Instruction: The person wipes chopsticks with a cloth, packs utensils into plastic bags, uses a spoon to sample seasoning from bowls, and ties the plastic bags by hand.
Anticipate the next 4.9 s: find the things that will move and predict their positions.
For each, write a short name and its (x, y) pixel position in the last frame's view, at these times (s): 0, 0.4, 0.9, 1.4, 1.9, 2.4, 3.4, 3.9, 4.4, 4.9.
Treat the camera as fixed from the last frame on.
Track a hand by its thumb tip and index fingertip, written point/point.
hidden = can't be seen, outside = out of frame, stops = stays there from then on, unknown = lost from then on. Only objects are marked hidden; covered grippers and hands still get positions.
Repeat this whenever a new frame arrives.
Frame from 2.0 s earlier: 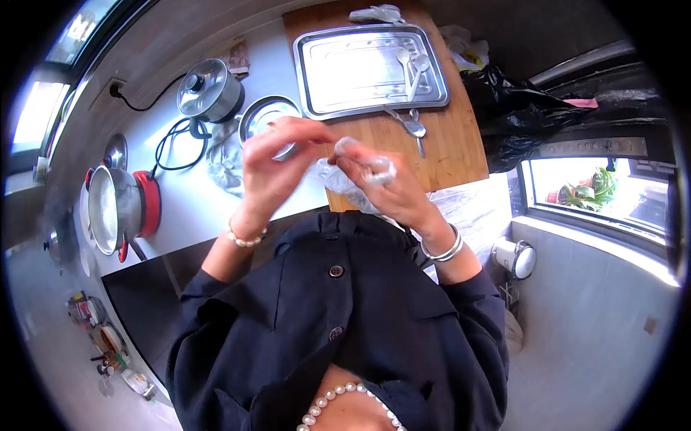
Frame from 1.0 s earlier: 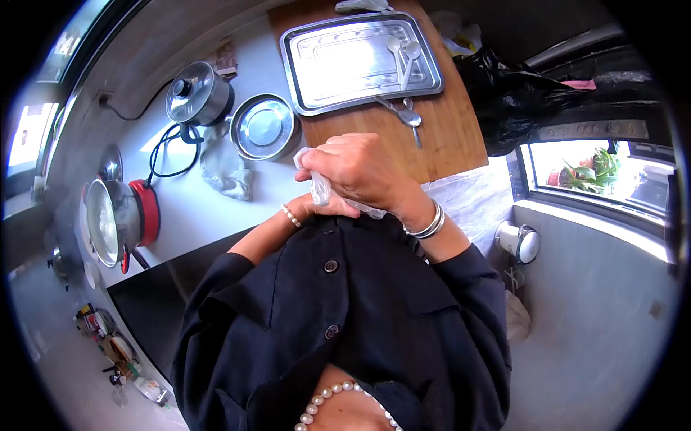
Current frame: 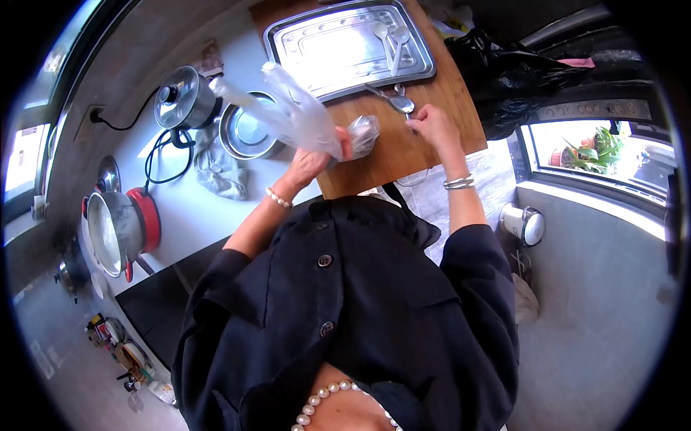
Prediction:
translucent plastic bag: (310, 122) (325, 134) (312, 132) (316, 139) stops
small metal spoon: (407, 111) (417, 108) (414, 107) (428, 134) (296, 281) (258, 306) (214, 333) (217, 350) (221, 373) (221, 396)
grey wiping cloth: (219, 168) (219, 168) (219, 168) (219, 168) (219, 168) (219, 168) (212, 306) (214, 334) (214, 365) (235, 407)
left hand: (343, 140)/(348, 144) (301, 120)/(297, 95) (259, 122)/(263, 107) (243, 219)/(252, 193) (315, 297)/(326, 299) (288, 365)/(296, 365) (216, 330)/(223, 330) (223, 349)/(233, 353) (229, 373)/(237, 374) (231, 389)/(227, 389)
right hand: (416, 120)/(422, 119) (428, 125)/(431, 125) (424, 122)/(429, 123) (429, 156)/(432, 141) (299, 264)/(291, 244) (265, 363)/(264, 358) (199, 306)/(198, 297) (205, 337)/(195, 332) (209, 362)/(199, 363) (222, 403)/(223, 398)

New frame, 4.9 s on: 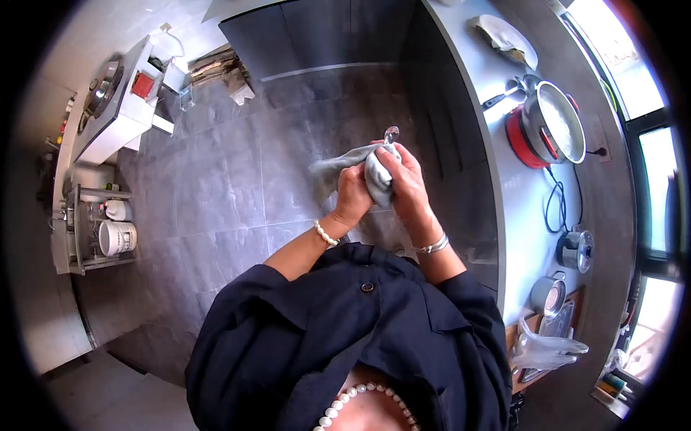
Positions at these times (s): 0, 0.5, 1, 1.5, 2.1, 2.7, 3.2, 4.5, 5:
small metal spoon: (383, 149) (326, 147) (354, 118) (430, 153) (496, 193) (440, 91) (353, 19) outside outside
grey wiping cloth: (364, 170) (330, 127) (365, 126) (433, 188) (541, 254) (544, 177) hidden hidden hidden
left hand: (382, 172)/(381, 161) (323, 158)/(325, 170) (361, 142)/(358, 152) (419, 167)/(418, 171) (487, 173)/(486, 181) (412, 79)/(415, 85) (341, 13)/(342, 13) outside outside
right hand: (381, 150)/(373, 145) (333, 115)/(336, 103) (360, 115)/(365, 109) (420, 184)/(430, 168) (547, 243)/(551, 237) (452, 104)/(442, 112) (363, 16)/(354, 25) outside outside

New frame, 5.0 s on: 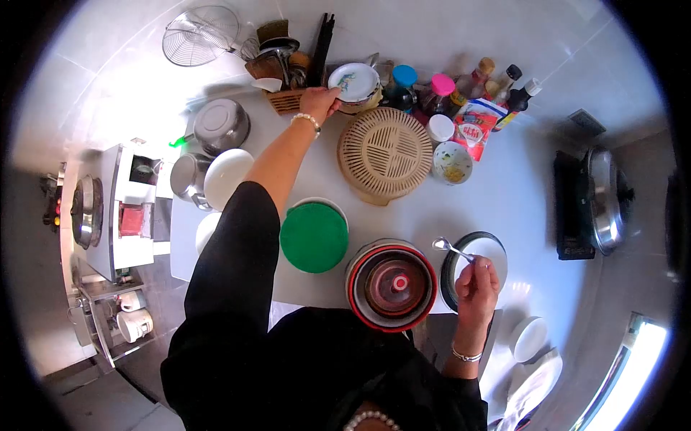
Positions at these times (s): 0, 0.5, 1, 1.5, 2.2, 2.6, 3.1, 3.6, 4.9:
small metal spoon: (455, 250) (456, 243) (432, 216) (441, 222) (439, 219) (435, 219) (374, 125) (369, 114) (386, 126)
white floral saucer: (353, 82) (348, 73) (345, 72) (350, 79) (352, 83) (310, 113) (306, 137) (311, 123) (311, 123)
blue-rimmed white enamel bowl: (357, 100) (357, 100) (357, 100) (357, 100) (356, 103) (316, 134) (309, 153) (312, 147) (312, 147)
yellow enamel plate: (362, 107) (362, 107) (362, 107) (362, 107) (362, 107) (362, 107) (362, 107) (362, 107) (356, 93)
short metal seasoning spoon: (373, 60) (373, 60) (373, 60) (373, 60) (375, 65) (351, 85) (322, 114) stops
left hand: (339, 90)/(336, 99) (327, 80)/(327, 85) (327, 81)/(327, 86) (336, 91)/(335, 99) (335, 87)/(333, 87) (288, 122)/(288, 119) (289, 146)/(289, 144) (289, 166)/(293, 162) (345, 115)/(348, 108)
right hand: (483, 262)/(473, 261) (485, 248)/(474, 248) (467, 218)/(455, 219) (473, 226)/(462, 226) (472, 223)/(460, 223) (465, 218)/(455, 219) (395, 111)/(394, 111) (391, 104)/(392, 105) (414, 118)/(412, 122)

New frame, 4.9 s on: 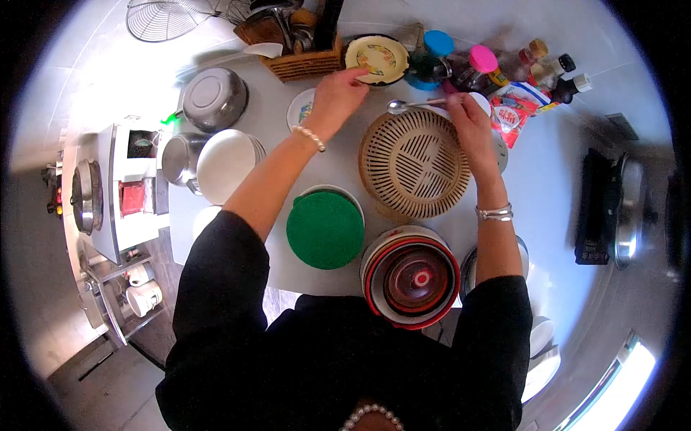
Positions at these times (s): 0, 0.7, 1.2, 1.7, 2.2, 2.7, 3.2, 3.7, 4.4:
small metal spoon: (416, 105) (446, 120) (452, 127) (451, 136) (463, 161) (463, 173) (465, 181) stops
white floral saucer: (303, 110) (303, 110) (303, 110) (303, 110) (312, 118) (316, 115) (290, 94) (310, 112) (317, 114)
blue-rimmed white enamel bowl: (301, 124) (301, 124) (301, 124) (301, 124) (301, 124) (301, 124) (301, 124) (301, 124) (327, 128)
yellow enamel plate: (377, 59) (379, 44) (383, 43) (377, 59) (377, 69) stops
left hand: (363, 87)/(366, 78) (370, 58)/(367, 52) (368, 52)/(369, 51) (369, 87)/(371, 78) (293, 113)/(290, 103) (295, 105)/(293, 106) (266, 89)/(267, 90) (289, 110)/(289, 110) (300, 111)/(302, 104)
right hand: (452, 100)/(447, 102) (485, 124)/(473, 124) (493, 135)/(480, 132) (492, 143)/(481, 142) (504, 166)/(490, 163) (503, 178)/(489, 176) (503, 188)/(489, 185) stops

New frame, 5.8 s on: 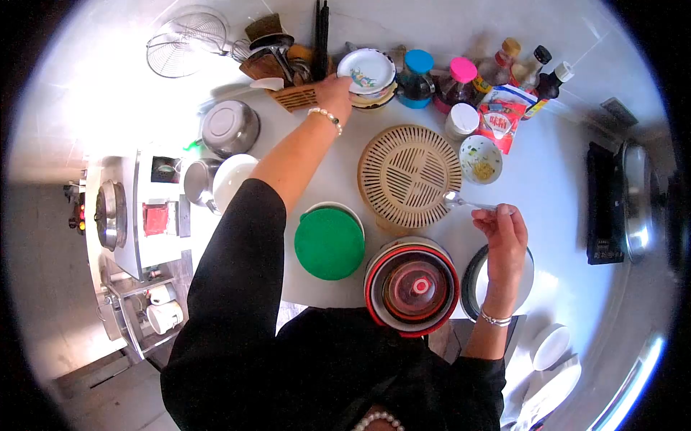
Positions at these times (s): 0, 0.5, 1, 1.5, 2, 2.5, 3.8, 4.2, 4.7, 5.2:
small metal spoon: (470, 204) (468, 202) (426, 237) (529, 193) (498, 161) (491, 161) hidden hidden hidden hidden
left hand: (353, 82)/(352, 79) (326, 91)/(328, 90) (406, 245)/(412, 237) (356, 230)/(367, 224) (324, 268)/(333, 262) (336, 275)/(344, 271) (373, 342)/(379, 347) (405, 419)/(405, 424) outside outside
right hand: (505, 208)/(494, 208) (505, 209)/(492, 208) (469, 237)/(457, 233) (558, 200)/(546, 196) (523, 155)/(515, 156) (512, 150)/(506, 152) (426, 357)/(420, 354) outside/(404, 427) outside outside

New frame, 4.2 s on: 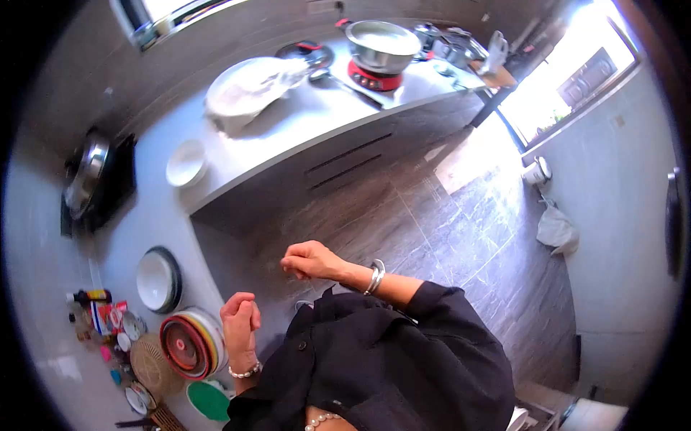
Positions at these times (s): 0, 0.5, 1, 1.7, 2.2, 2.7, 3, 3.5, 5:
left hand: (248, 301)/(254, 297) (498, 207)/(496, 200) (477, 119)/(479, 118) (490, 49)/(486, 44) (493, 39)/(493, 33) (497, 29)/(496, 29) (505, 35)/(504, 35) (501, 62)/(499, 61) (498, 63)/(497, 64)
right hand: (285, 260)/(289, 271) (472, 185)/(449, 182) (512, 122)/(504, 118) (508, 76)/(505, 76) (491, 66)/(491, 61) (507, 49)/(501, 47) (503, 46)/(498, 47) (504, 44)/(503, 47) (490, 44)/(484, 45)

